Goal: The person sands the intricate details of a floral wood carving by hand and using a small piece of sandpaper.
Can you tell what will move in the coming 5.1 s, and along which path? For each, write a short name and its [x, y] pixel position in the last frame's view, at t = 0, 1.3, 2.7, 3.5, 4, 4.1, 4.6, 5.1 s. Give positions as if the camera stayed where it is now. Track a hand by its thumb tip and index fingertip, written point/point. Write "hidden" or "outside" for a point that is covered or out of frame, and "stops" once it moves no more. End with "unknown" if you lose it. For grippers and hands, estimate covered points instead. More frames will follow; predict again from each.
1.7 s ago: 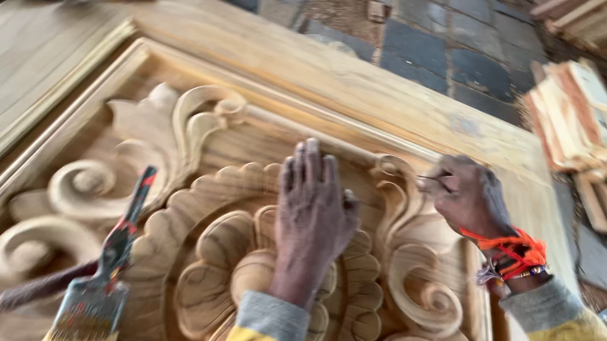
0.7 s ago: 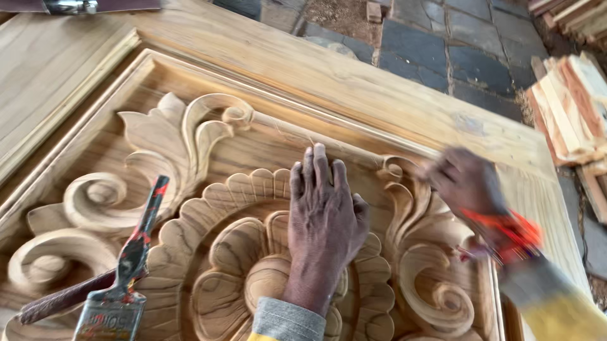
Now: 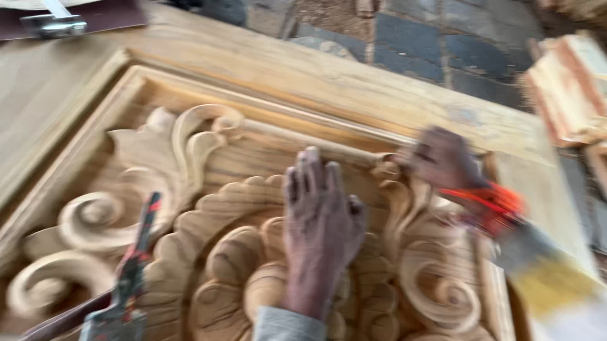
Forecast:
small folded piece of sandpaper: [402, 158] [423, 177] [433, 199] [440, 218] [460, 193] [457, 206] [447, 214] [436, 225]
left hand: [351, 198]/[325, 161] [345, 198]/[325, 165] [352, 210]/[336, 166] [346, 211]/[335, 168] [350, 222]/[341, 177] [350, 219]/[340, 175] [343, 214]/[334, 171] [339, 215]/[332, 171]
right hand: [397, 163]/[410, 161] [414, 178]/[439, 179] [442, 187]/[448, 203] [448, 211]/[457, 228] [453, 185]/[460, 192] [451, 200]/[454, 201] [448, 203]/[462, 215] [431, 220]/[437, 226]

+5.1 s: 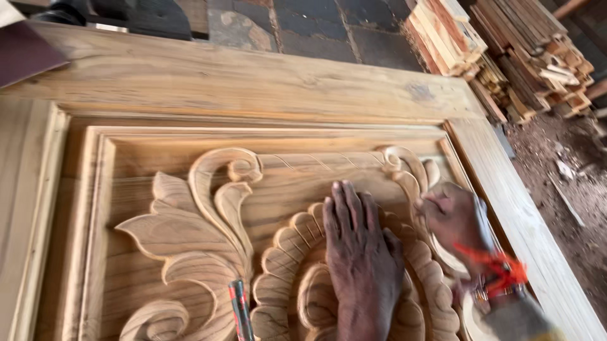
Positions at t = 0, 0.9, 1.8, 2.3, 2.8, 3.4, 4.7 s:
small folded piece of sandpaper: [424, 203] [429, 197] [422, 182] [425, 204] [424, 181] [398, 170] [409, 169]
right hand: [420, 200]/[424, 203] [428, 193]/[432, 196] [417, 184]/[421, 184] [422, 196]/[430, 205] [411, 188]/[415, 186] [399, 163]/[409, 169] [411, 161]/[413, 164]

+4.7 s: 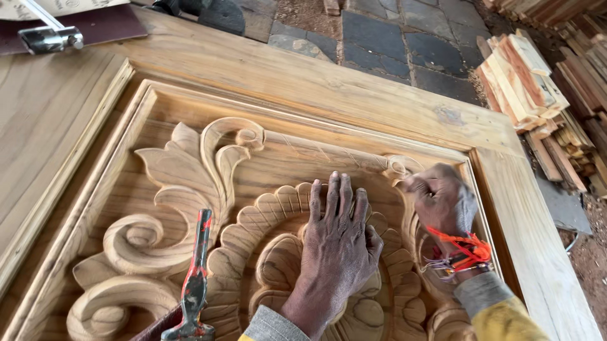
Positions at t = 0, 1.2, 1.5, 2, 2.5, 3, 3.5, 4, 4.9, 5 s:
small folded piece of sandpaper: [410, 183] [410, 181] [400, 182] [410, 180] [399, 182] [401, 182] [409, 176] [411, 181] [427, 193] [429, 198]
right hand: [412, 174]/[414, 179] [407, 179]/[410, 175] [401, 184]/[404, 182] [410, 182]/[413, 178] [399, 186]/[403, 180] [401, 182]/[400, 179] [407, 173]/[408, 173] [410, 184]/[415, 183] [423, 193]/[433, 199] [423, 190]/[429, 202]

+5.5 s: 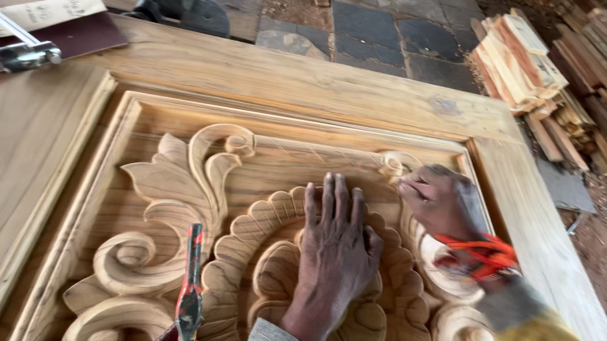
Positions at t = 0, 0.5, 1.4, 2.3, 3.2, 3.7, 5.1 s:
small folded piece of sandpaper: [406, 184] [413, 208] [409, 174] [370, 175] [273, 154] [243, 154] [273, 135]
left hand: [367, 229]/[350, 188] [364, 238]/[350, 187] [337, 275]/[332, 210] [190, 227]/[197, 195] [188, 239]/[203, 207] [194, 231]/[206, 204] [207, 239]/[204, 200]
right hand: [402, 186]/[406, 187] [411, 204]/[426, 215] [405, 177]/[420, 180] [370, 175]/[379, 178] [267, 156]/[266, 151] [249, 151]/[246, 150] [269, 123]/[280, 133]

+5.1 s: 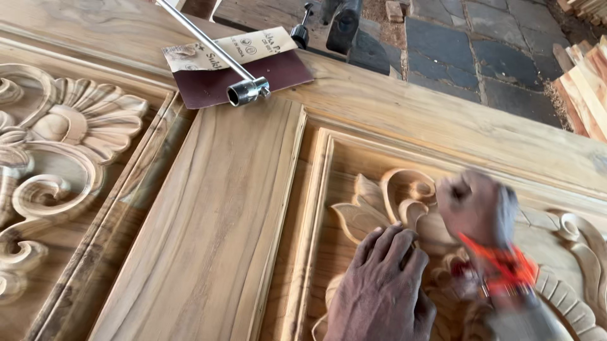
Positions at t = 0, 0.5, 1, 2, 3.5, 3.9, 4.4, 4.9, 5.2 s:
small folded piece of sandpaper: [443, 188] [438, 177] [446, 180] [447, 175] [443, 192] [428, 182] [426, 182] [426, 185] [423, 179]
left hand: [424, 299]/[416, 258] [429, 307]/[419, 253] [427, 299]/[414, 247] [428, 299]/[417, 251] [426, 303]/[413, 256] [425, 303]/[414, 256] [425, 305]/[415, 257] [423, 313]/[413, 258] [425, 307]/[412, 256]
right hand: [441, 176]/[452, 187] [433, 170]/[439, 175] [442, 180]/[451, 185] [444, 178]/[458, 181] [435, 188]/[441, 184] [427, 182]/[427, 181] [424, 182]/[424, 182] [419, 182]/[418, 182] [422, 184]/[425, 182]

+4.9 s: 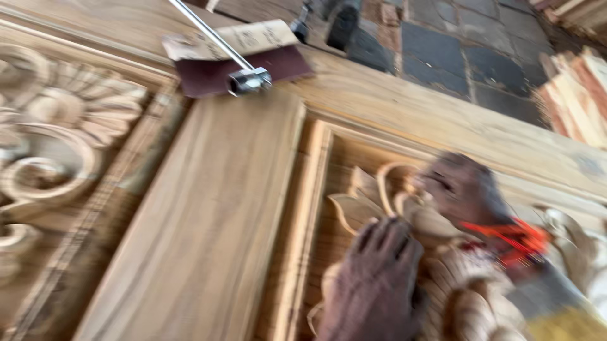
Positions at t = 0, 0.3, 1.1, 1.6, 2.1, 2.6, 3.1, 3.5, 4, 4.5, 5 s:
small folded piece of sandpaper: [421, 180] [418, 175] [433, 192] [422, 183] [421, 180] [431, 185] [466, 182] [444, 192] [458, 180] [451, 182] [373, 210]
left hand: [419, 302]/[410, 250] [421, 296]/[409, 247] [432, 292]/[420, 245] [425, 291]/[415, 241] [428, 293]/[418, 244] [428, 293]/[424, 243] [426, 294]/[421, 244] [428, 296]/[422, 246] [426, 305]/[420, 251] [365, 254]/[354, 196] [356, 227]/[360, 178]
right hand: [415, 177]/[414, 178] [418, 179]/[420, 177] [423, 186]/[424, 183] [426, 188]/[425, 184] [417, 186]/[419, 181] [433, 190]/[436, 185] [457, 184]/[464, 183] [445, 181]/[449, 197] [451, 176]/[457, 183] [448, 185]/[448, 171] [389, 209]/[382, 208]

